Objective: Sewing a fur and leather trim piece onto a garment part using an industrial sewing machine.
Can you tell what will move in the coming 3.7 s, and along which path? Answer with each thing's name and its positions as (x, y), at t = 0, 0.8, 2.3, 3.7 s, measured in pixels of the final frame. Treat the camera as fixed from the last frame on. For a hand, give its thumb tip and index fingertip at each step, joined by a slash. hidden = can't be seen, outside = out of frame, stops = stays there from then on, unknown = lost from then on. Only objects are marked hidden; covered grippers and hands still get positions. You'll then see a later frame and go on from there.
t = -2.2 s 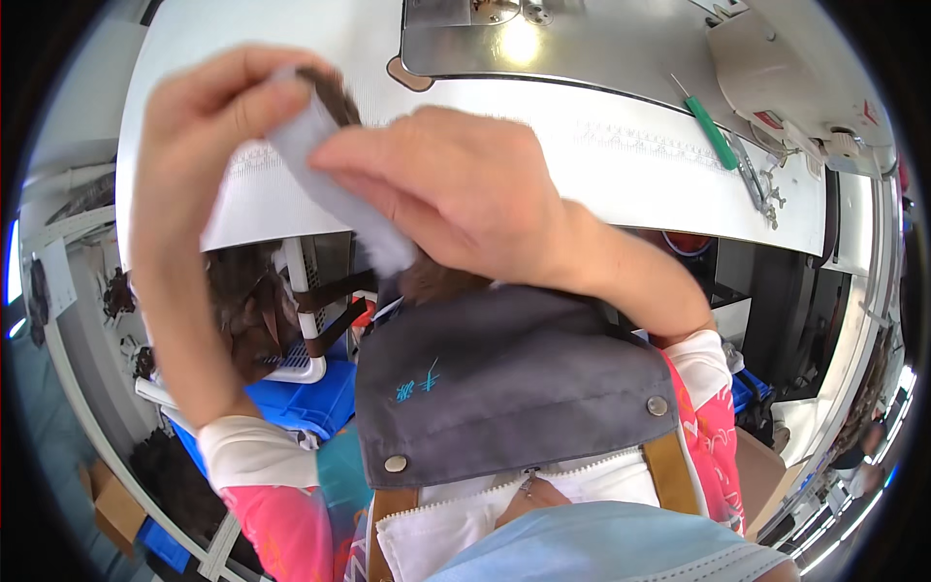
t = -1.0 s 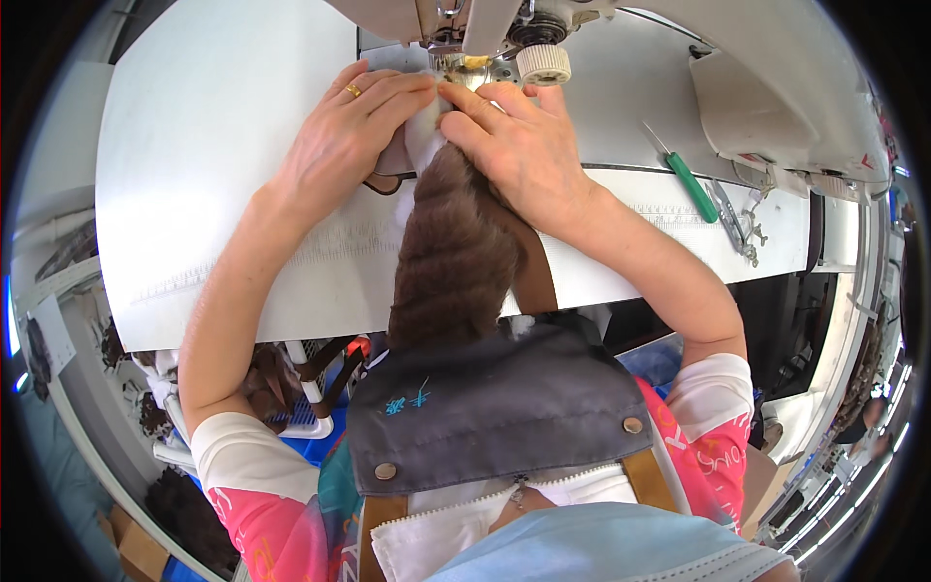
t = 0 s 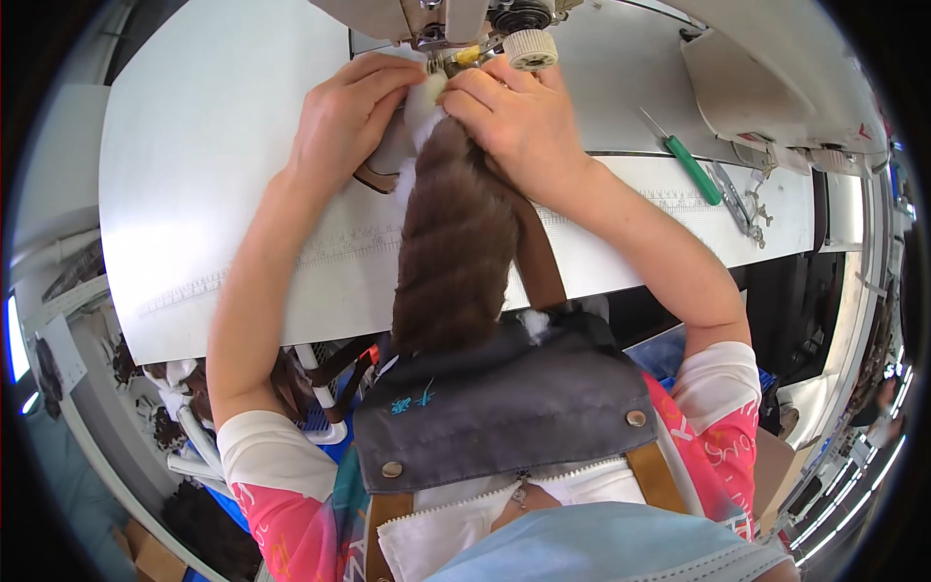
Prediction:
brown fur piece with white lining and strap: (451, 226) (433, 265) (426, 292) (429, 265)
left hand: (398, 86)/(414, 70) (423, 304)/(427, 293) (441, 354)/(446, 350) (360, 235)/(359, 198)
right hand: (465, 116)/(459, 114) (564, 316)/(578, 296) (407, 178)/(408, 187) (436, 337)/(447, 354)

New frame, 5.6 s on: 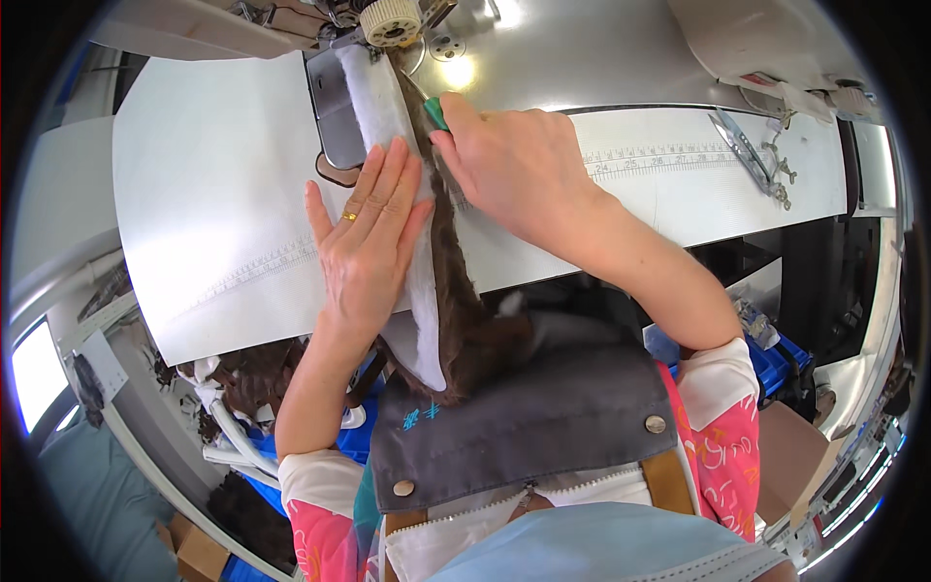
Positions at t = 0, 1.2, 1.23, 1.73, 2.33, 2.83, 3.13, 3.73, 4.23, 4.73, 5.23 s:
brown fur piece with white lining and strap: (429, 233) (415, 219) (415, 218) (424, 218) (406, 212) (405, 211) (394, 215) (387, 212) (407, 223) (416, 213) (420, 212)
green-handled awl: (439, 116) (468, 148) (480, 158) (457, 190) (435, 146) (434, 147) (459, 231) (491, 190) (495, 275) (529, 270) (514, 265)
left hand: (416, 204)/(411, 158) (400, 143)/(401, 104) (399, 142)/(400, 103) (404, 168)/(407, 133) (387, 113)/(387, 80) (385, 146)/(382, 108) (384, 149)/(382, 114) (367, 152)/(375, 115) (398, 201)/(397, 154) (417, 204)/(415, 161) (420, 211)/(417, 166)
right hand: (456, 141)/(475, 138) (488, 177)/(475, 132) (495, 185)/(485, 140) (484, 216)/(466, 174) (462, 167)/(465, 143) (439, 169)/(459, 156) (494, 249)/(485, 224) (518, 192)/(514, 181) (527, 284)/(492, 261) (526, 294)/(516, 238) (486, 297)/(458, 260)

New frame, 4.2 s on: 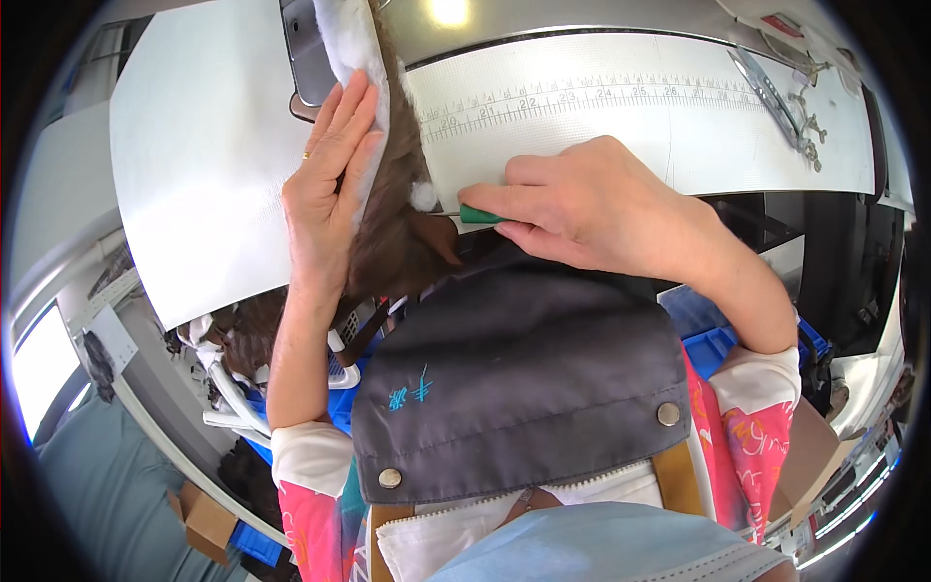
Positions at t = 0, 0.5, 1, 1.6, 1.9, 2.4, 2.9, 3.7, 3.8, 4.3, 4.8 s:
brown fur piece with white lining and strap: (386, 160) (397, 151) (401, 149) (402, 146) (402, 145) (401, 143) (400, 140) (402, 125) (403, 125) (406, 122) (400, 114)
green-handled awl: (482, 214) (518, 203) (502, 199) (486, 196) (478, 194) (457, 185) (502, 183) (434, 104) (431, 63) (455, 50) (455, 18)
left hand: (376, 137)/(373, 87) (400, 142)/(394, 95) (402, 148)/(396, 99) (403, 150)/(395, 99) unknown
right hand: (520, 227)/(479, 199) (516, 236)/(502, 168) (476, 243)/(443, 199) (479, 219)/(445, 171) (497, 217)/(478, 164) (473, 209)/(459, 160) (516, 210)/(493, 162) (470, 128)/(422, 84) (472, 87)/(439, 44) (483, 68)/(431, 29) (480, 34)/(450, 10)

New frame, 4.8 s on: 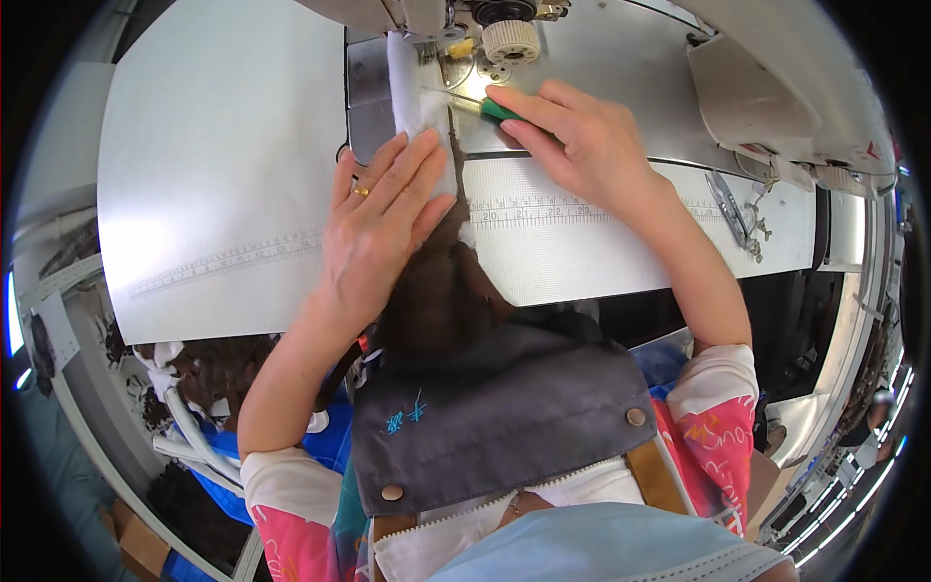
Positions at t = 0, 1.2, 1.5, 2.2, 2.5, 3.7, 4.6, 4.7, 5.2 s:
brown fur piece with white lining and strap: (433, 189) (419, 185) (427, 196) (419, 208) (419, 199) (427, 186) (435, 180) stops
green-handled awl: (502, 112) (507, 117) (434, 360) (500, 248) hidden hidden (496, 124) (498, 123) (505, 135)
left hand: (429, 195)/(442, 151) (404, 194)/(396, 178) (408, 231)/(393, 237) (401, 252)/(389, 206) (418, 269)/(417, 214) (426, 198)/(432, 144) (442, 211)/(440, 154) stops
right hand: (518, 133)/(500, 104) (479, 136)/(485, 110) (465, 349)/(469, 341) (511, 275)/(503, 230) (470, 309)/(460, 262) (488, 238)/(469, 179) (502, 144)/(480, 98) (506, 144)/(491, 101) (528, 156)/(495, 115)

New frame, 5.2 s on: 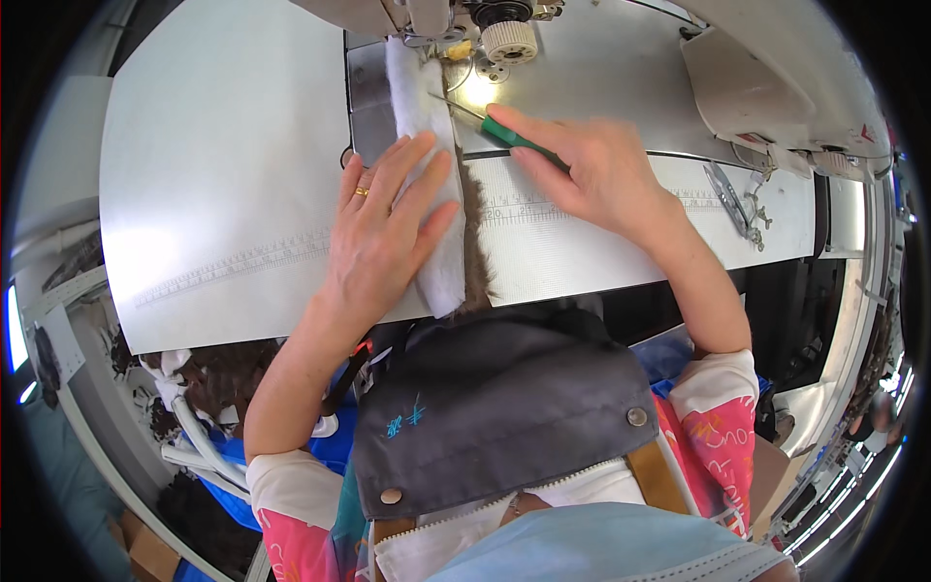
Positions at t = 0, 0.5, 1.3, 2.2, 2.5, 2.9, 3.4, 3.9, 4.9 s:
brown fur piece with white lining and strap: (439, 182) (435, 171) (433, 161) (423, 157) (422, 151) (419, 152) (420, 153) (425, 150) (423, 108)
green-handled awl: (505, 134) (506, 126) (504, 139) (540, 278) (476, 248) (554, 237) (472, 242) (500, 124) (535, 158)
left hand: (444, 205)/(441, 157) (437, 181)/(438, 135) (435, 155)/(436, 111) (409, 148)/(423, 131) (400, 173)/(419, 143) (418, 196)/(426, 165) (415, 206)/(432, 178) (429, 209)/(438, 183) (418, 131)/(434, 107)
right hand: (528, 154)/(494, 115) (515, 144)/(488, 103) (516, 157)/(489, 115) (541, 294)/(542, 249) (496, 277)/(485, 236) (553, 266)/(557, 212) (494, 271)/(484, 227) (515, 148)/(494, 105) (541, 187)/(535, 139)

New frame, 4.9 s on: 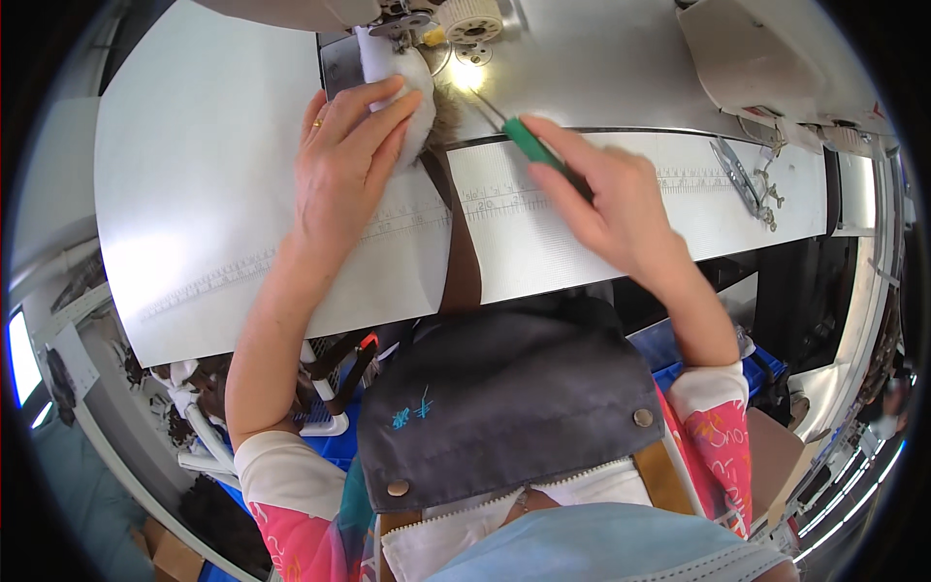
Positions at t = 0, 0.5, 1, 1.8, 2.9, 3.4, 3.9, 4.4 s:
brown fur piece with white lining and strap: (404, 99) (405, 101) (399, 97) (400, 102) (400, 99) (397, 98) (399, 86) (393, 65)
green-handled awl: (528, 143) (437, 226) (527, 175) hidden (442, 169) (528, 198) (506, 141) (493, 97)
left hand: (402, 124)/(416, 97) (393, 116)/(407, 96) (410, 144)/(409, 130) (401, 143)/(411, 125) (397, 151)/(412, 128) (396, 153)/(420, 126) (394, 136)/(409, 118) (379, 78)/(384, 66)
right hand: (536, 173)/(527, 122) (464, 233)/(469, 219) (537, 208)/(537, 156) (461, 216)/(446, 162) (460, 203)/(452, 152) (537, 217)/(518, 162) (537, 160)/(495, 119) (522, 116)/(485, 78)

